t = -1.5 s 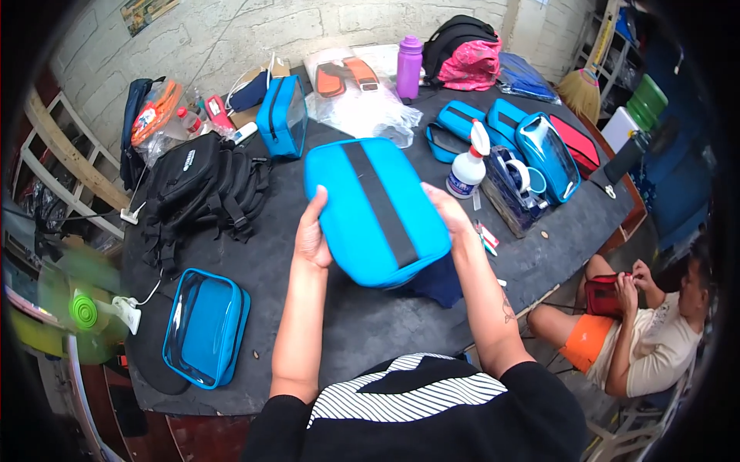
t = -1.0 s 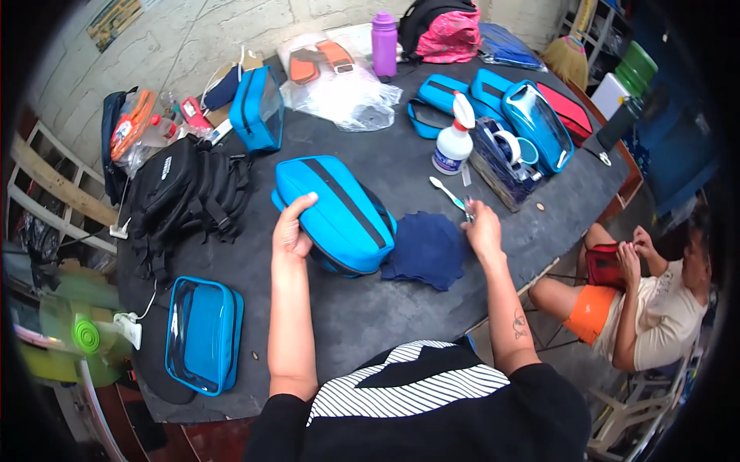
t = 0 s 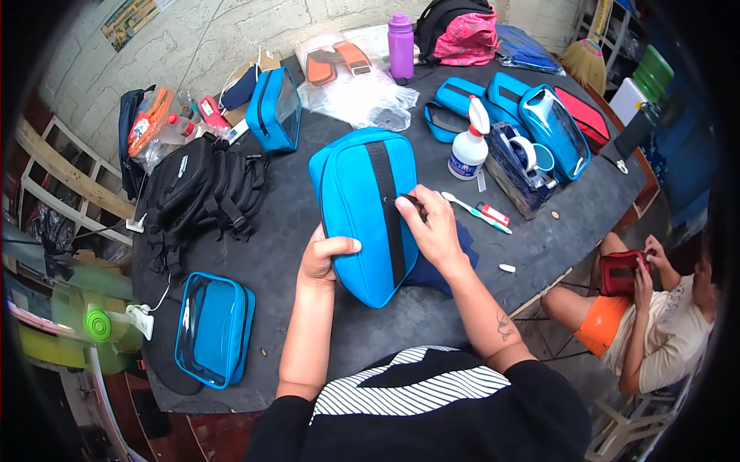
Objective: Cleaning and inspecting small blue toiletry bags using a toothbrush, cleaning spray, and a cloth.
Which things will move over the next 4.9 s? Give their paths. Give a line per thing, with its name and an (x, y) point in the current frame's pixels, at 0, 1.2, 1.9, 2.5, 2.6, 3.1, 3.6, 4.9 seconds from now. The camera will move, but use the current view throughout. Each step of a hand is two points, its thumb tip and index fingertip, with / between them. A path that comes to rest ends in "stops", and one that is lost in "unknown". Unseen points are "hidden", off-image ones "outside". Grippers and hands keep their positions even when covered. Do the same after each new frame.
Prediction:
blue toiletry bag with clear window: (365, 215) (365, 214) (355, 221) (358, 210) (367, 210) (392, 172) (399, 177) (364, 215)
small thread snips: (405, 201) hidden hidden hidden hidden (451, 218) stops
left hand: (352, 245)/(361, 204) (337, 248)/(347, 207) (339, 248)/(351, 189) (348, 237)/(358, 169) (350, 234)/(361, 172) (330, 258)/(324, 247) (356, 216)/(350, 198) (328, 224)/(328, 198)
right hand: (402, 203)/(407, 206) (429, 204)/(426, 182) (437, 185)/(442, 177) (368, 157)/(380, 153) (372, 152)/(381, 152) (411, 149)/(421, 146) (443, 93)/(443, 104) (375, 134)/(386, 136)

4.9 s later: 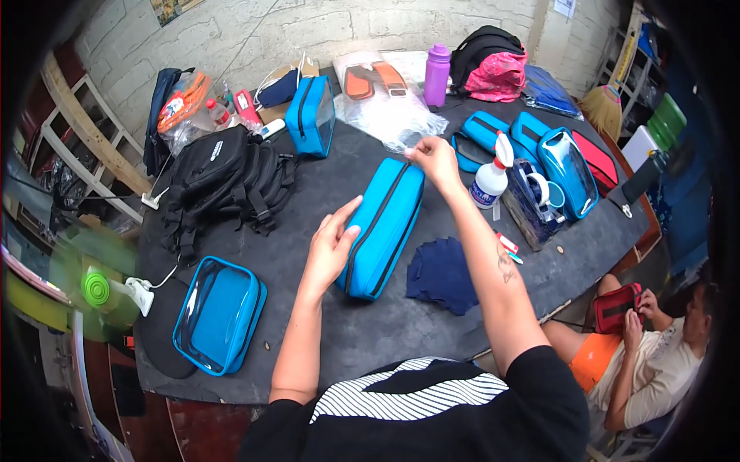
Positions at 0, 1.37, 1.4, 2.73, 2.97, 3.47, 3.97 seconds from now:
blue toiletry bag with clear window: (383, 229) (367, 194) (367, 193) (348, 195) (295, 220) (190, 321) (195, 314)
blue toiletry bag with clear window: (478, 139) (478, 139) (478, 139) (478, 139) (478, 139) (479, 131) (425, 98)
left hand: (354, 231)/(357, 206) (288, 205)/(295, 191) (296, 202)/(300, 190) (287, 205)/(283, 192) (214, 238)/(212, 230) (156, 361)/(163, 364) (154, 347)/(142, 331)
right hand: (406, 154)/(415, 157) (442, 155)/(413, 158) (441, 148)/(412, 151) (445, 156)/(405, 158) (427, 163)/(386, 171) (442, 156)/(452, 140) (400, 149)/(395, 140)

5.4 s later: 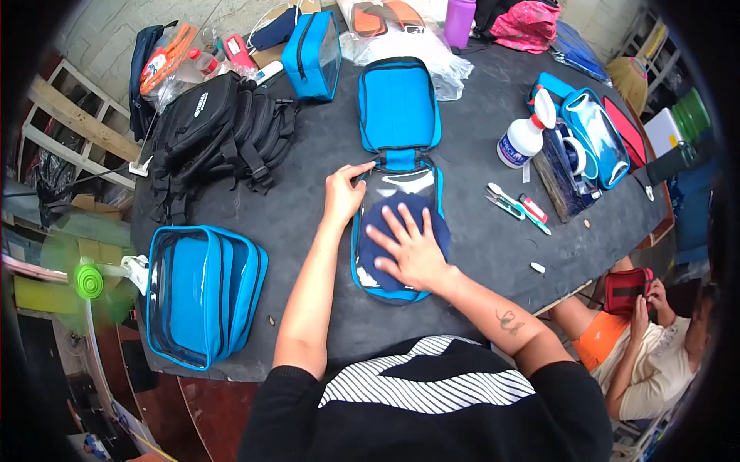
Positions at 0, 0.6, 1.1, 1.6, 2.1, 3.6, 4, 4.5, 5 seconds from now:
blue toiletry bag with clear window: (399, 179) (389, 175) (388, 166) (391, 168) (400, 180) (398, 213) (397, 212) stops
navy blue cloth: (401, 239) (395, 198) (403, 214) (411, 242) (455, 239) (414, 223) (430, 201) (450, 203) (446, 245)
left hand: (359, 185)/(368, 162) (355, 181)/(363, 161) (358, 171)/(358, 172) (357, 169)/(357, 169) (264, 303)/(264, 299) (378, 253)/(345, 225) (378, 252)/(349, 224) (400, 257)/(361, 224) (392, 258)/(362, 226)
right hand: (380, 255)/(374, 220) (368, 218)/(369, 188) (382, 241)/(380, 205) (389, 277)/(386, 249) (441, 245)/(431, 228) (392, 231)/(398, 197) (401, 209)/(409, 176) (418, 199)/(439, 169) (415, 233)/(442, 206)

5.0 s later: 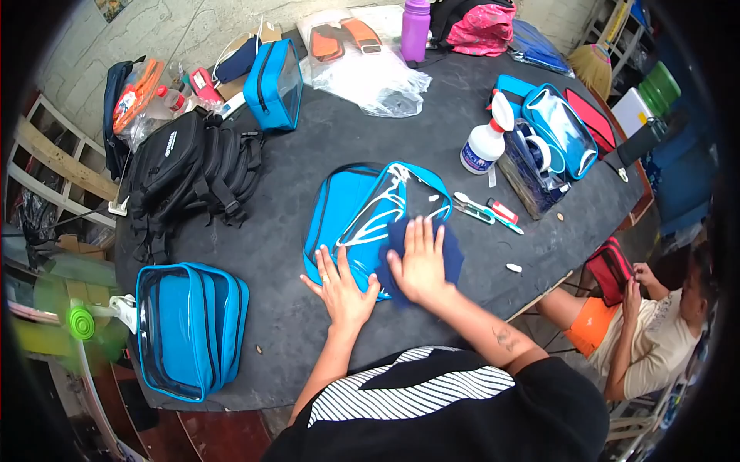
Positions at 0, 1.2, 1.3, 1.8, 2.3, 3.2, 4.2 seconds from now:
blue toiletry bag with clear window: (372, 225) (375, 225) (372, 227) (380, 229) (383, 231) (377, 205) (371, 194)
navy blue cloth: (421, 259) (408, 287) (419, 256) (449, 176) stops
small thread snips: (474, 213) (474, 213) (474, 213) (474, 213) (474, 213) (405, 224) (380, 240)
left hand: (371, 276)/(338, 247) (357, 269)/(327, 245) (356, 268)/(328, 244) (327, 225)/(332, 206) (353, 215)/(354, 204) (372, 203)/(377, 198) (361, 201)/(365, 199)
right hand: (391, 249)/(415, 220) (391, 281)/(381, 263) (408, 241)/(401, 220) (460, 201)/(462, 191) (469, 197)/(468, 195) (394, 218)/(405, 215) (385, 239)/(398, 238)

